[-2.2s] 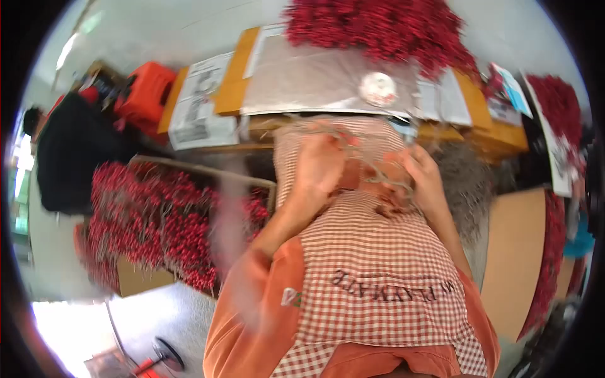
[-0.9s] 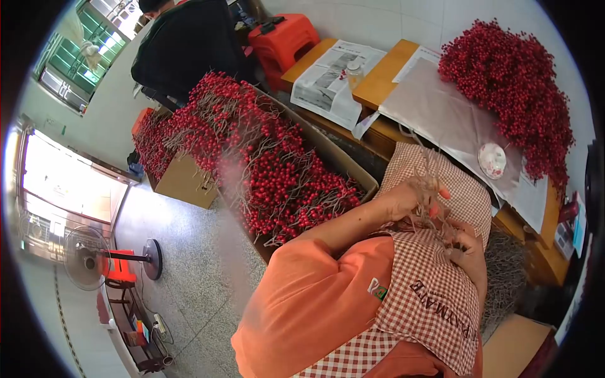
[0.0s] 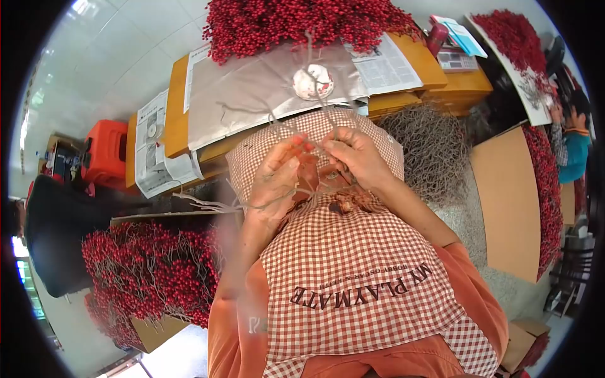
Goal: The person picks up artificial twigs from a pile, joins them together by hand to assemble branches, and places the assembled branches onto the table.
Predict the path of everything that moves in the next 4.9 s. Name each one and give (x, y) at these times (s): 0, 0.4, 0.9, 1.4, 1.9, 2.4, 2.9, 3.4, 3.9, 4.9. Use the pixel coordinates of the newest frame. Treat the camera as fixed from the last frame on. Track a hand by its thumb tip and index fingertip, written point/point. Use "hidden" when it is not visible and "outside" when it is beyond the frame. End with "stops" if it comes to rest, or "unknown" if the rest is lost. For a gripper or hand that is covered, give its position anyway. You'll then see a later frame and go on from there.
gray-brown forked twig: (326, 128) (400, 123) (406, 45) (403, 52) (407, 52) (411, 53) stops
gray-brown forked twig: (265, 156) (239, 178) (229, 125) (244, 121) (259, 136) (364, 78) (450, 76) hidden hidden hidden
small bunch of gray-brown twigs: hidden hidden hidden hidden hidden hidden hidden hidden (389, 190) (477, 191)
left hand: (296, 156)/(300, 138) (268, 148)/(277, 163) (258, 135)/(268, 137) (260, 122)/(265, 124) (269, 159)/(264, 153) (235, 168)/(245, 175) (195, 171)/(193, 171) (222, 166)/(218, 160) (268, 122)/(271, 119) (331, 83)/(330, 78)
right hand: (327, 142)/(325, 147) (390, 122)/(391, 129) (400, 51)/(416, 52) (418, 50)/(420, 49) (289, 159)/(291, 159) (366, 89)/(365, 88) (450, 83)/(451, 80) (448, 116)/(449, 114) (398, 175)/(398, 177) (475, 189)/(474, 189)

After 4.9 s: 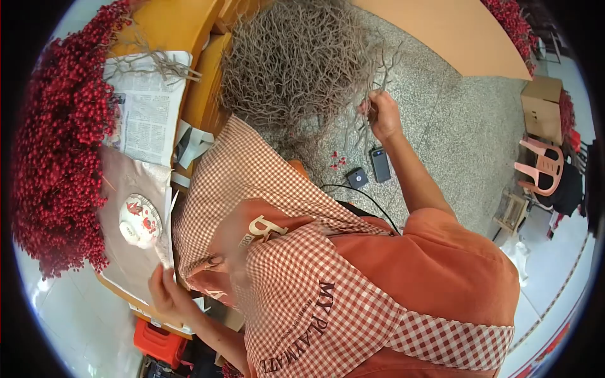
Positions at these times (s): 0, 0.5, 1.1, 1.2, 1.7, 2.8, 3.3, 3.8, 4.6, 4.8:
small bunch of gray-brown twigs: (376, 94) (217, 216) (201, 275) (200, 288) (199, 327) (202, 291) (213, 122) (119, 60) (149, 54) (149, 54)
left hand: (164, 274)/(158, 265) (237, 242)/(226, 235) (217, 296)/(212, 284) (213, 301)/(209, 292) (193, 331)/(204, 328) (194, 303)/(189, 305) (184, 341)/(182, 340) (193, 300)/(191, 300) unknown
right hand: (372, 93)/(371, 95) (247, 224)/(269, 206) (227, 278)/(237, 265) (214, 290)/(227, 280) (253, 135)/(264, 124) (218, 298)/(211, 285) (216, 154)/(215, 144) (112, 67)/(119, 35) unknown

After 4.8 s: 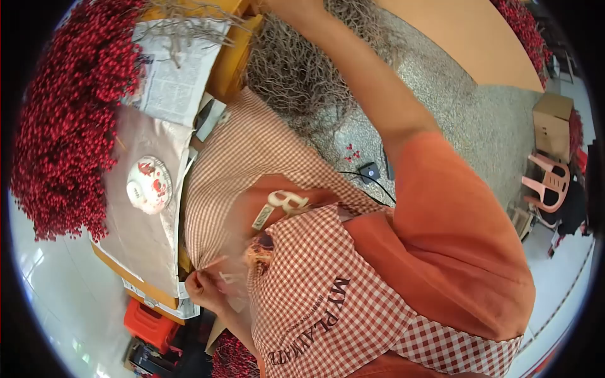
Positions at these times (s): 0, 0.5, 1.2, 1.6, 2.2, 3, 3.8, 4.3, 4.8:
large bunch of gray-brown twigs: hidden hidden (356, 131) (390, 85) (421, 54) (384, 96) hidden hidden (187, 330)
left hand: (198, 273)/(199, 274) (207, 295)/(209, 299) (211, 297)/(214, 302) (207, 297)/(210, 298) (193, 294)/(189, 293) (217, 299)/(215, 296) (197, 305)/(193, 300) (139, 319)/(116, 258) (192, 358)/(157, 312)
right hand: outside (324, 141)/(344, 129) (355, 133)/(360, 131) (391, 75)/(393, 72) (439, 36)/(435, 35) (391, 83)/(394, 83) unknown

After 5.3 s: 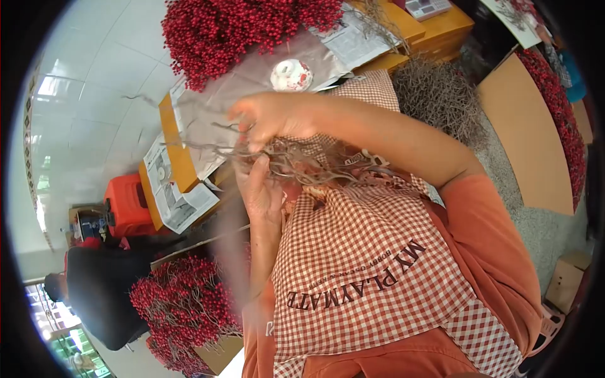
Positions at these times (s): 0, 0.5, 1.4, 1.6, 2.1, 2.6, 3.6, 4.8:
large bunch of gray-brown twigs: (274, 161) (256, 175) (285, 184) (282, 189) (309, 186) (261, 176) (277, 188) (284, 214)
gray-brown branching twig: hidden hidden hidden hidden (271, 97) (346, 27) hidden hidden
left hand: (260, 157)/(250, 135) (250, 182)/(242, 145) (256, 184)/(260, 173) (255, 184)/(264, 173) (284, 168)/(284, 172) (253, 171)/(243, 168) (268, 165)/(279, 150) (266, 187)/(264, 188)
right hand: (253, 150)/(234, 124) (274, 125)/(269, 116) (276, 135)/(271, 123) (278, 146)/(279, 142) (312, 74)/(316, 72) (344, 57)/(339, 44) (307, 178)/(292, 181) (396, 72)/(396, 67)

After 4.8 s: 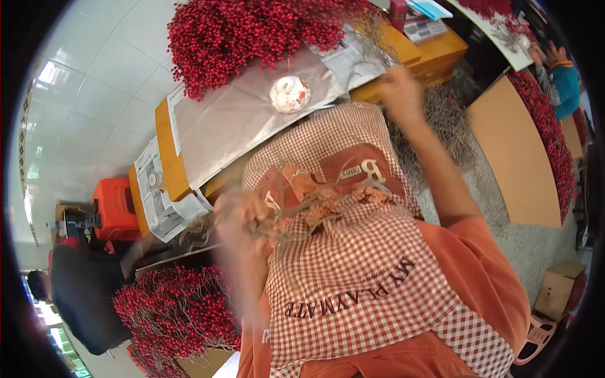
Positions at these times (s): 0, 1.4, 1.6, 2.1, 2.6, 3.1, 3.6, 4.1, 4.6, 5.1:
large bunch of gray-brown twigs: (265, 225) (263, 205) (272, 212) (273, 196) (279, 190) (297, 207) (280, 184) (250, 198) (249, 194) (223, 228)
gray-brown branching twig: (373, 68) outside (419, 22) (333, 105) (300, 44) (333, 90) (364, 10) hidden hidden hidden
left hand: (248, 198)/(247, 199) (209, 185)/(221, 176) (225, 181)/(236, 189) (247, 172)/(241, 147) (258, 160)/(261, 159) (250, 175)/(255, 165) (232, 166)/(242, 155) (219, 198)/(223, 185) (230, 194)/(233, 178) (188, 221)/(193, 199)
right hand: (382, 90)/(382, 84) outside/(405, 1) (364, 35)/(365, 34) (327, 84)/(328, 84) (325, 101)/(327, 92) (344, 111)/(343, 109) (369, 28)/(373, 15) (359, 14)/(378, 7) (283, 153)/(284, 155) (365, 49)/(359, 56)

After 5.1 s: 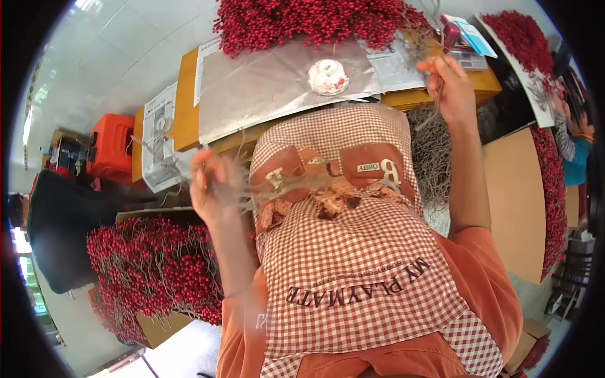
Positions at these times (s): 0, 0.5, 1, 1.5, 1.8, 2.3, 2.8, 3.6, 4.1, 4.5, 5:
large bunch of gray-brown twigs: (236, 192) (254, 151) (257, 159) (284, 151) (302, 163) (265, 176) (279, 154) (296, 176) (246, 190) (258, 181) (311, 178)
left hand: (200, 174)/(212, 152) (237, 157)/(233, 130) (235, 160)/(233, 142) (276, 157)/(277, 153) (305, 175)/(316, 166) (261, 177)/(268, 181) (267, 146)/(272, 134) (286, 174)/(288, 163) (224, 194)/(234, 212) (247, 182)/(261, 181) (292, 181)/(295, 160)
right hand: (429, 61)/(421, 65) (305, 136)/(305, 126) (307, 127)/(309, 127) (322, 116)/(323, 107) (324, 121)/(325, 112) (459, 47)/(457, 51) (302, 173)/(308, 150) (318, 175)/(319, 161) (452, 82)/(451, 78) (404, 135)/(392, 128) (317, 193)/(310, 189)

